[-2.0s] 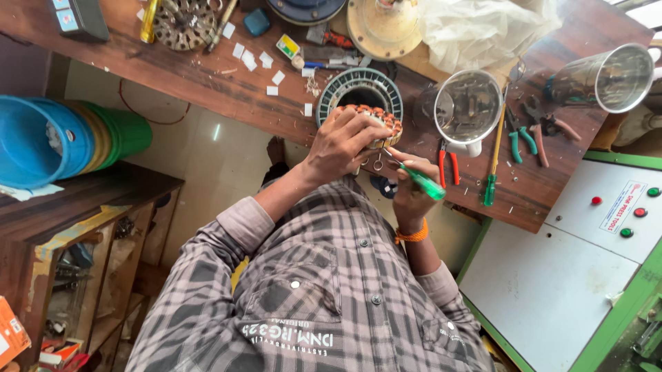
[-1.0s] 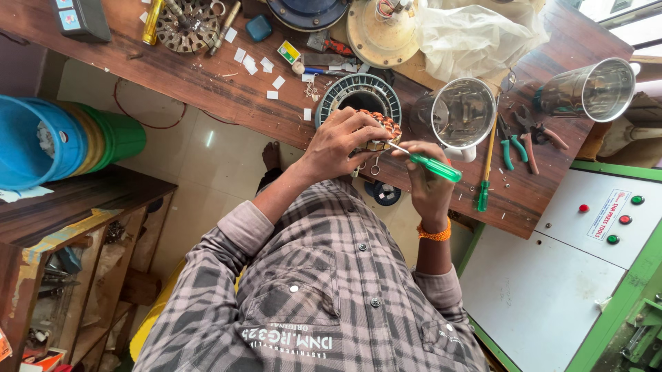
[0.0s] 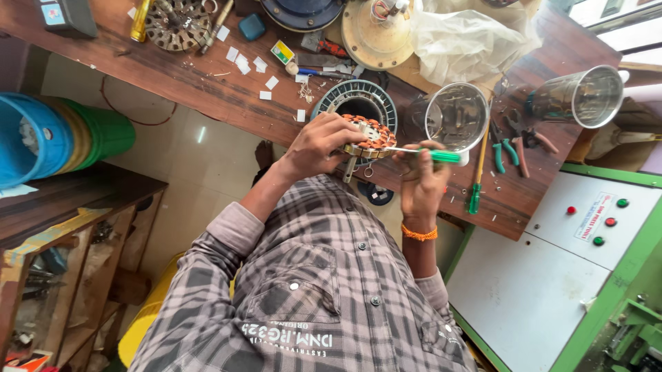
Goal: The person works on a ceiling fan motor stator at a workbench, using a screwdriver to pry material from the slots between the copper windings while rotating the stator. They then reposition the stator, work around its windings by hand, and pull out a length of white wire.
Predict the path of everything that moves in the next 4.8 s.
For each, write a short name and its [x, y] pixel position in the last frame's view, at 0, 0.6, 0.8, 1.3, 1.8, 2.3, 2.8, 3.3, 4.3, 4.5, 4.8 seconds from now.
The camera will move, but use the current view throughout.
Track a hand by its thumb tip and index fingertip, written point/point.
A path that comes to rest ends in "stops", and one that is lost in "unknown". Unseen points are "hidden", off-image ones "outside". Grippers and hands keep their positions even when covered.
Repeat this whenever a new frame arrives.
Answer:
short green-handled screwdriver: [424, 154] [407, 165] [413, 143] [419, 166] [396, 172] [422, 176] [406, 175] [387, 184] [405, 159] [401, 144] [411, 144]
left hand: [350, 153]/[367, 134] [364, 157]/[378, 132] [365, 154]/[377, 132] [361, 161]/[380, 135] [368, 152]/[380, 135] [352, 144]/[363, 124] [360, 151]/[376, 126] [370, 154]/[374, 132] [367, 152]/[377, 131] [366, 151]/[377, 131] [357, 147]/[369, 123]
right hand: [427, 151]/[425, 142] [389, 161]/[399, 152] [394, 140]/[404, 129] [402, 160]/[414, 151] [378, 164]/[390, 157] [414, 172]/[417, 163] [394, 167]/[400, 159] [378, 168]/[383, 165] [385, 153]/[391, 144] [388, 143]/[390, 135] [405, 144]/[404, 133]

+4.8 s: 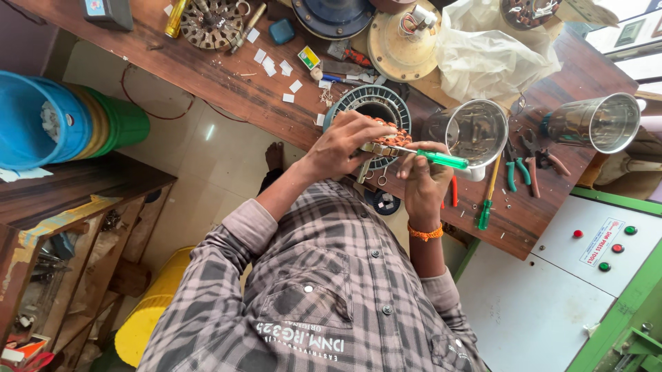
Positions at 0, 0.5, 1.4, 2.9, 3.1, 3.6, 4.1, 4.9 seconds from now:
short green-handled screwdriver: [428, 156] [422, 174] [417, 179] [418, 183] [416, 185] [410, 184] [423, 169] [411, 147]
left hand: [374, 155]/[388, 132] [370, 153]/[392, 131] [380, 159]/[390, 135] [385, 162]/[397, 143] [385, 162]/[395, 141] [380, 157]/[391, 138] [379, 157]/[390, 133] [373, 150]/[381, 127]
right hand: [423, 155]/[422, 144] [408, 169]/[417, 162] [401, 170]/[413, 165] [401, 177]/[412, 172] [401, 178]/[412, 172] [399, 173]/[411, 168] [407, 163]/[417, 156] [401, 145]/[404, 132]

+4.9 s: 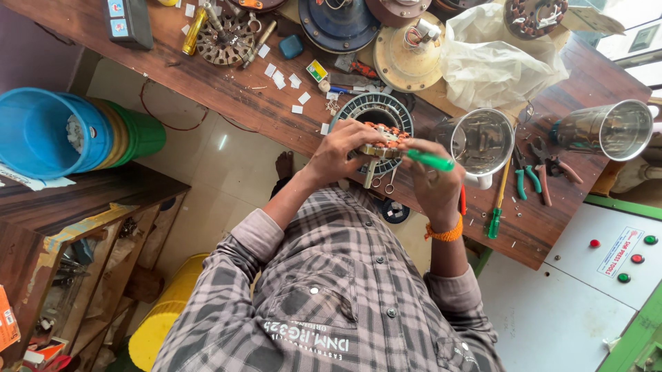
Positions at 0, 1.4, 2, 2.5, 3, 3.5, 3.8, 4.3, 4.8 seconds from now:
short green-handled screwdriver: [417, 156] [398, 162] [412, 184] [411, 181] [398, 188] [427, 184] [417, 186] [415, 175] [401, 187]
left hand: [380, 159]/[387, 136] [372, 162]/[385, 134] [377, 164]/[389, 141] [379, 163]/[389, 142] [383, 158]/[394, 141] [365, 152]/[372, 130] [363, 158]/[374, 135] [369, 161]/[382, 132] [380, 158]/[387, 139]
right hand: [407, 154]/[409, 141] [392, 159]/[390, 147] [399, 179]/[402, 169] [399, 176]/[402, 166] [384, 175]/[391, 167] [413, 181]/[420, 171] [402, 183]/[408, 171] [397, 170]/[403, 159] [382, 174]/[391, 167]

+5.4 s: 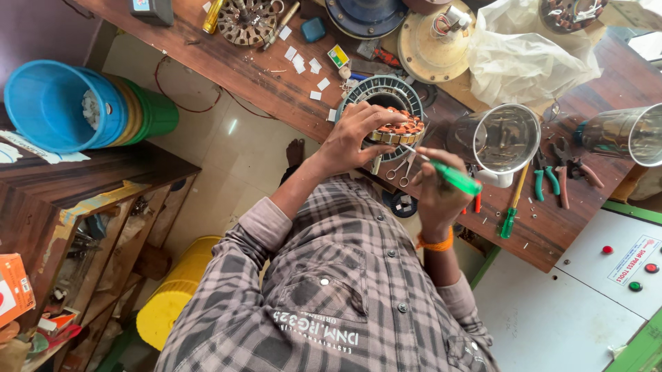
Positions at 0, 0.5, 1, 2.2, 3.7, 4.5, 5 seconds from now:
short green-handled screwdriver: [442, 168] [436, 151] [445, 141] [415, 174] [424, 138] [493, 162] [447, 168]
left hand: [393, 152]/[403, 120] [395, 151]/[407, 128] [388, 150]/[403, 125] [391, 146]/[397, 125] [387, 142]/[395, 110] [368, 148]/[378, 111] [383, 144]/[397, 122]
right hand: [425, 162]/[429, 152] [417, 144]/[423, 135] [432, 138]/[434, 127] [399, 161]/[405, 155] [411, 137]/[411, 126] [505, 156]/[495, 150] [436, 162]/[437, 155]

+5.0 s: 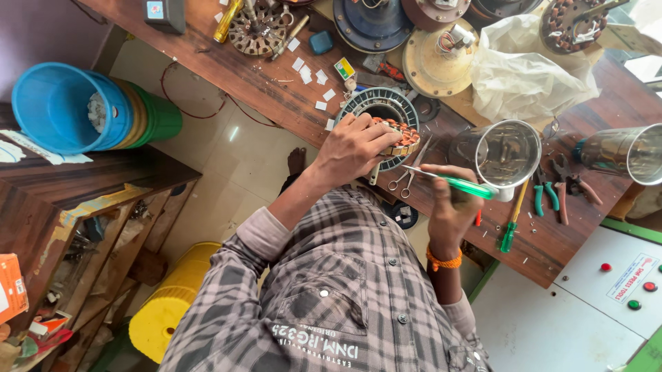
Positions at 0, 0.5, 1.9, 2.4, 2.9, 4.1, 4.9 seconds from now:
short green-handled screwdriver: [449, 181] [434, 165] [431, 182] [411, 194] [451, 179] [411, 190] [432, 180]
left hand: [386, 155]/[401, 134] [389, 162]/[401, 134] [387, 163]/[395, 140] [396, 161]/[401, 141] [374, 151]/[386, 133] [394, 159]/[397, 141] [392, 166]/[396, 130]
right hand: [438, 175]/[439, 167] [417, 162]/[425, 149] [414, 177]/[423, 166] [392, 179]/[401, 174] [436, 173]/[443, 164] [393, 176]/[402, 171] [412, 174]/[419, 165]

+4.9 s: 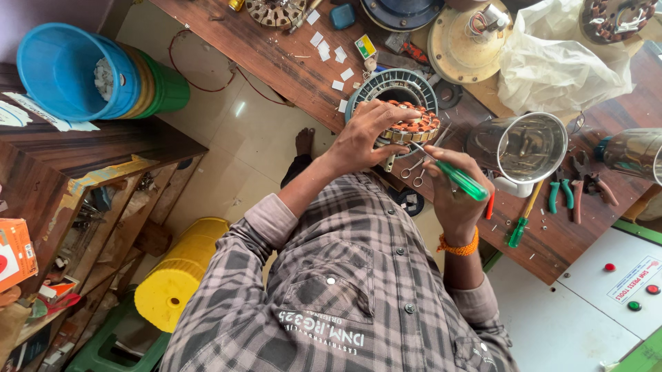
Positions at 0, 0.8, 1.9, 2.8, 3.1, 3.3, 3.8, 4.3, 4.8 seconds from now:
fan stator with copper windings: [407, 124] [409, 122] [401, 122] [403, 123] [403, 110] [404, 113] [403, 120] stops
short green-handled screwdriver: [450, 170] [436, 155] [451, 156] [466, 160] [458, 142] [452, 132] [432, 169] [443, 162] [447, 166]
left hand: [408, 153]/[416, 115] [408, 147]/[420, 126] [398, 146]/[415, 115] [404, 146]/[413, 124] [409, 122]/[415, 96] [408, 126]/[414, 98] [408, 141]/[415, 122] [405, 142]/[415, 122] [393, 139]/[401, 112]
right hand: [429, 163]/[437, 154] [424, 149]/[425, 137] [432, 151]/[442, 138] [442, 153]/[451, 141] [439, 135]/[449, 123] [434, 125]/[442, 117] [418, 156]/[421, 151] [427, 155]/[428, 149] [431, 160]/[436, 154]

